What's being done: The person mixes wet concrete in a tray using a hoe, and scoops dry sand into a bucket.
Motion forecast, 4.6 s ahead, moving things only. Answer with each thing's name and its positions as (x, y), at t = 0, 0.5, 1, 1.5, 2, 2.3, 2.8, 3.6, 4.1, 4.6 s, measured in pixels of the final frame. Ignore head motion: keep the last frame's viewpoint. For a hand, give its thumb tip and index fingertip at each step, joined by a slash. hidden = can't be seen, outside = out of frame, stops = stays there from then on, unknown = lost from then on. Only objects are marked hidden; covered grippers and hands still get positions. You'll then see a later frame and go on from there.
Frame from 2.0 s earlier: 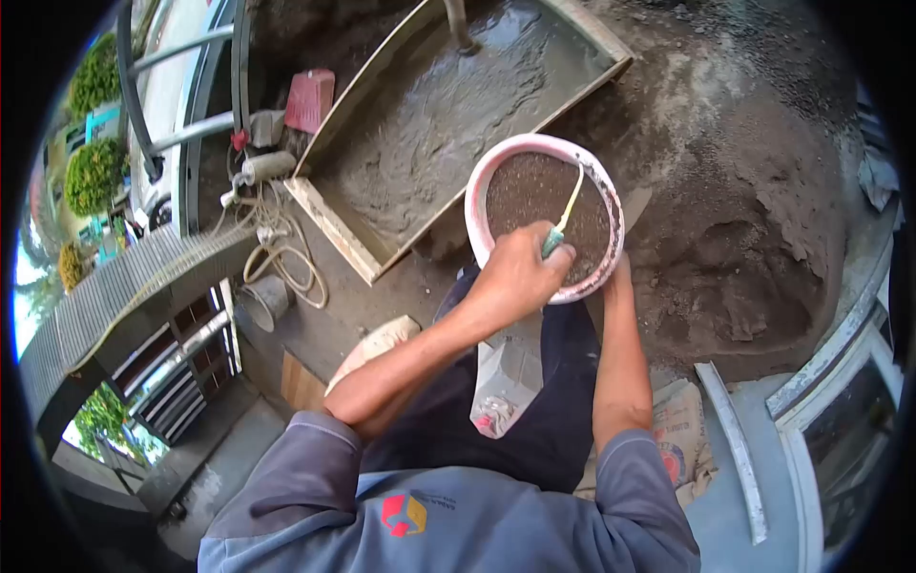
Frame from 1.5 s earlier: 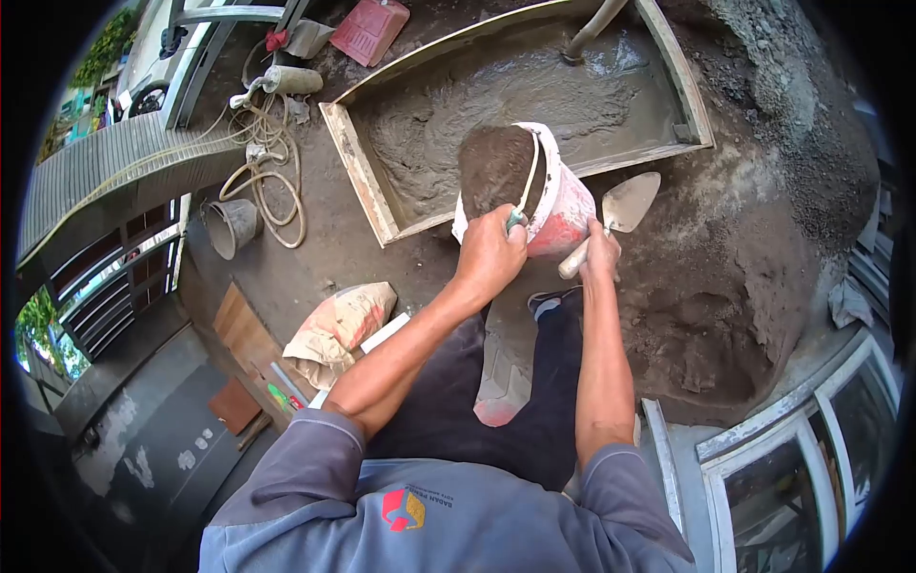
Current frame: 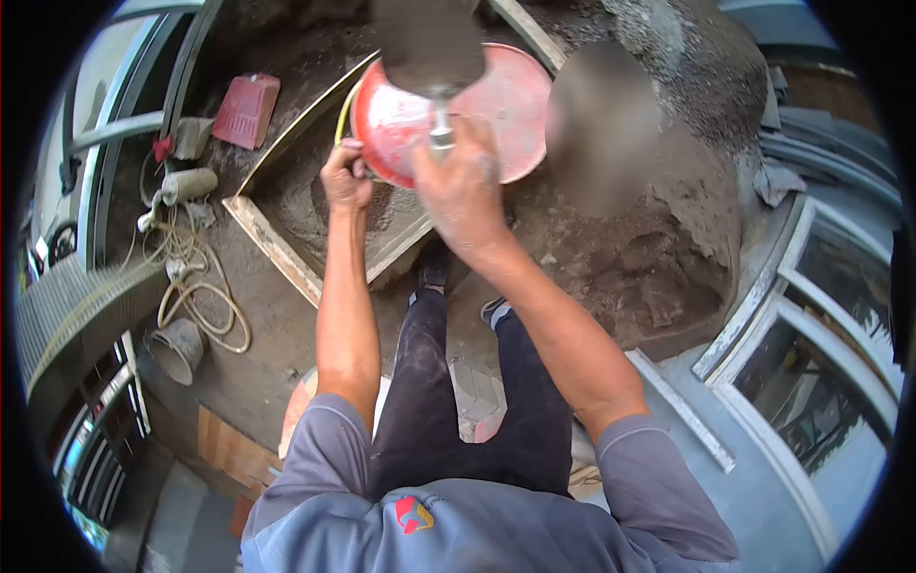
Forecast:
red plastic bucket: (455, 112) (566, 124) (670, 218) (651, 207) (641, 204) (614, 178) (634, 166) (639, 229) (637, 234) (630, 222)
metal trowel with pale handle: (437, 83) (652, 159) (606, 317) (560, 294) (631, 281) (627, 278) (631, 247) (643, 303) (636, 266) (608, 338)
left hand: (355, 149)/(355, 144) (504, 110)/(484, 86) (641, 242)/(648, 240) (621, 208)/(631, 212) (623, 207)/(639, 191) (623, 151)/(624, 134) (650, 150)/(646, 139) (675, 229)/(670, 216) (677, 239)/(675, 230) (673, 221)/(669, 206)
right hand: (424, 147)/(435, 139) (618, 169)/(615, 166) (596, 322)/(592, 329) (560, 312)/(560, 315) (631, 280)/(628, 289) (622, 286)/(616, 290) (630, 245)/(624, 252) (638, 296)/(636, 297) (638, 269)/(636, 265) (599, 335)/(596, 335)

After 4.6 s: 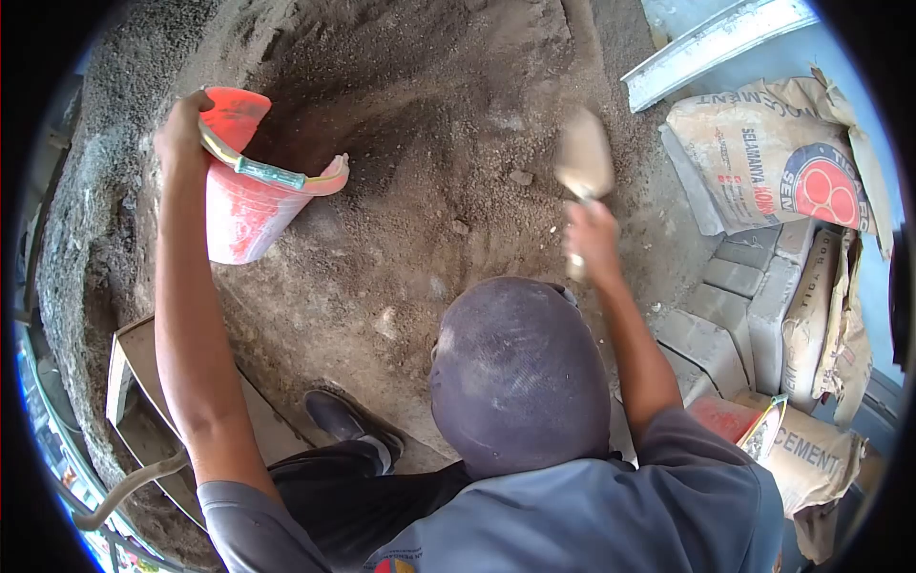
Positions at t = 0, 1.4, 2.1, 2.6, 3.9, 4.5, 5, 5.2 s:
metal trowel with pale handle: (584, 178) (590, 43) (494, 38) (426, 45) (413, 78) (326, 102) (405, 110) (335, 127)
right hand: (570, 206)/(572, 210) (564, 53)/(575, 56) (314, 163)/(316, 161) (416, 43)/(427, 42) (406, 91)/(418, 86) (371, 141)/(385, 133) (390, 126)/(405, 125) (328, 139)/(339, 130)

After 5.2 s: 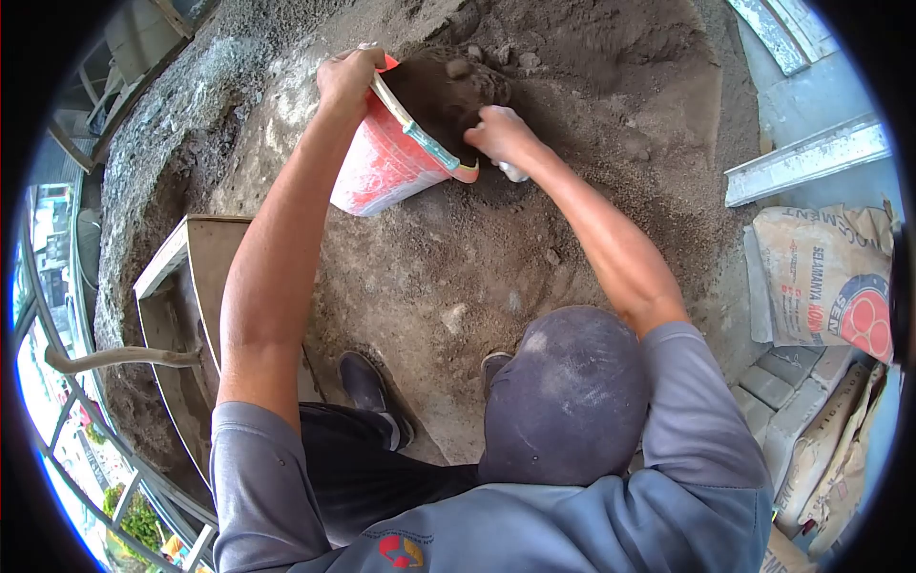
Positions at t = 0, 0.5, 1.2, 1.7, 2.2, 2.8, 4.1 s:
red plastic bucket: (395, 148) (332, 157) (351, 145) stops
metal trowel with pale handle: (479, 126) (552, 171) (479, 111) (462, 64) (559, 165) (462, 100) (507, 111)
left hand: (381, 60)/(378, 61) (261, 127)/(276, 110) (275, 159)/(279, 146) (277, 167)/(280, 154) stops
right hand: (471, 134)/(480, 130) (555, 205)/(558, 210) (467, 111)/(473, 117) (455, 77)/(467, 79) (559, 198)/(564, 201) (451, 96)/(455, 104) (500, 111)/(502, 118)

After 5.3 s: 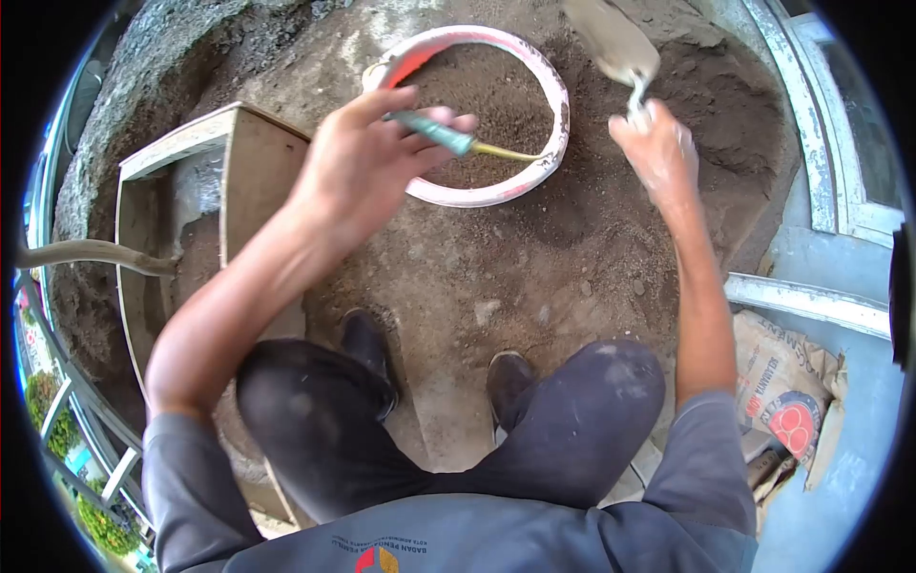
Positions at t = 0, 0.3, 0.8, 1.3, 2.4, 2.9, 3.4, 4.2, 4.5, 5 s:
red plastic bucket: (472, 115) (461, 97) (334, 542) (198, 551) (140, 497) (95, 434) hidden hidden (333, 89) (480, 119)
metal trowel with pale handle: (627, 66) (686, 200) (638, 309) (321, 430) (123, 451) (69, 381) hidden (627, 377) (632, 301) (669, 216)
left hand: (402, 89)/(419, 100) (452, 49)/(461, 63) unknown
right hand: (623, 119)/(634, 122) (665, 245)/(668, 254) (597, 358)/(568, 362) (298, 468)/(305, 448) (142, 485)/(154, 476) (90, 419)/(104, 411) unknown

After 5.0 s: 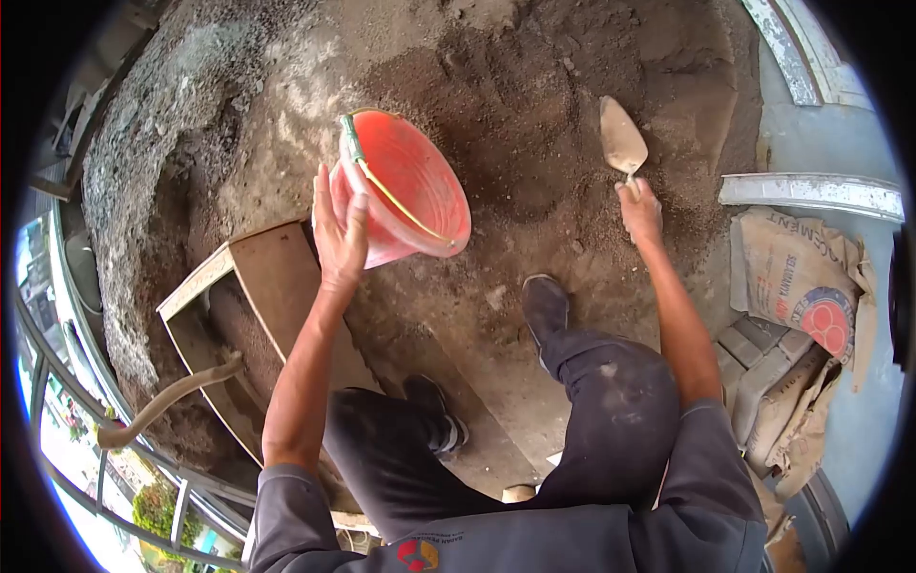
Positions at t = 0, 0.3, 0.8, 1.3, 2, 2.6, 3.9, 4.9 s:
red plastic bucket: (396, 189) (406, 173) (407, 154) (397, 154) (402, 153) (395, 152) (403, 166) (399, 157)
metal trowel with pale handle: (627, 158) (607, 127) (494, 128) (521, 6) (466, 124) (490, 129) (481, 135) (556, 68)
left hand: (364, 193)/(327, 169) (390, 147)/(355, 115) (383, 74)/(379, 61) (347, 82)/(351, 82) (365, 71)/(358, 66) (354, 76)/(345, 70) (355, 84)/(344, 72) (362, 81)/(350, 74)
right hand: (619, 183)/(630, 185) (597, 141)/(605, 143) (495, 138)/(500, 134) (526, 20)/(533, 13) (497, 150)/(499, 143) (508, 144)/(507, 142) (508, 167)/(510, 166) (548, 70)/(556, 77)

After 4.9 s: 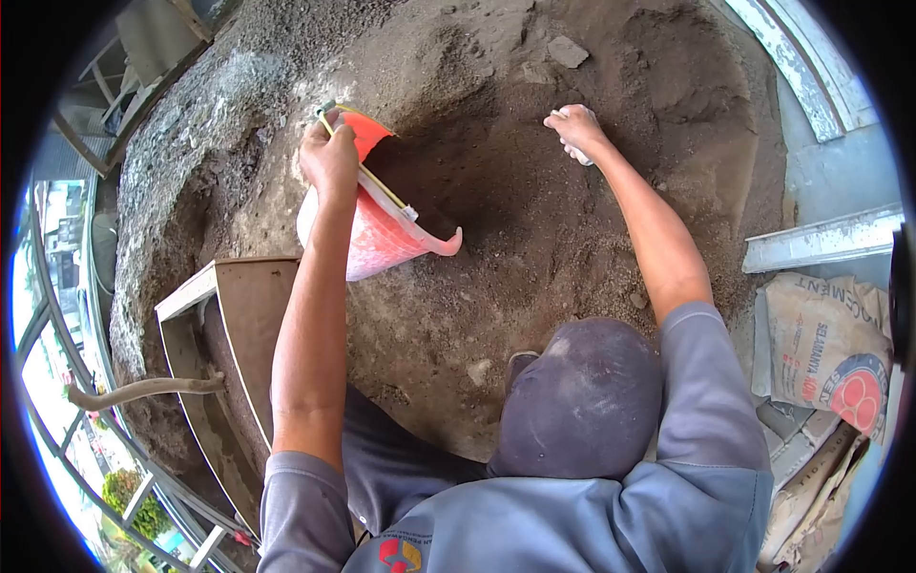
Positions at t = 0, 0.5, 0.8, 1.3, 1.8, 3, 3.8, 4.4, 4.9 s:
red plastic bucket: (376, 203) (377, 209) (363, 215) (309, 243) (311, 248) (342, 249) (338, 252) (338, 250) (390, 224)
metal trowel with pale handle: (558, 117) (453, 160) (540, 252) (466, 199) (520, 141) (484, 171) (563, 146) (516, 250) (579, 223)
left hand: (343, 119)/(336, 112) (344, 125)/(330, 120) (327, 149)/(324, 139) (252, 236)/(260, 231) (256, 253)/(263, 246) (291, 271)/(297, 265) (287, 272)/(295, 267) (288, 273)/(297, 264) (327, 251)/(332, 236)
right hand: (549, 120)/(559, 128) (481, 199)/(489, 195) (559, 285)/(562, 287) (465, 201)/(473, 209) (511, 145)/(521, 155) (483, 201)/(487, 200) (551, 144)/(554, 155) (529, 256)/(536, 263) (578, 228)/(583, 231)

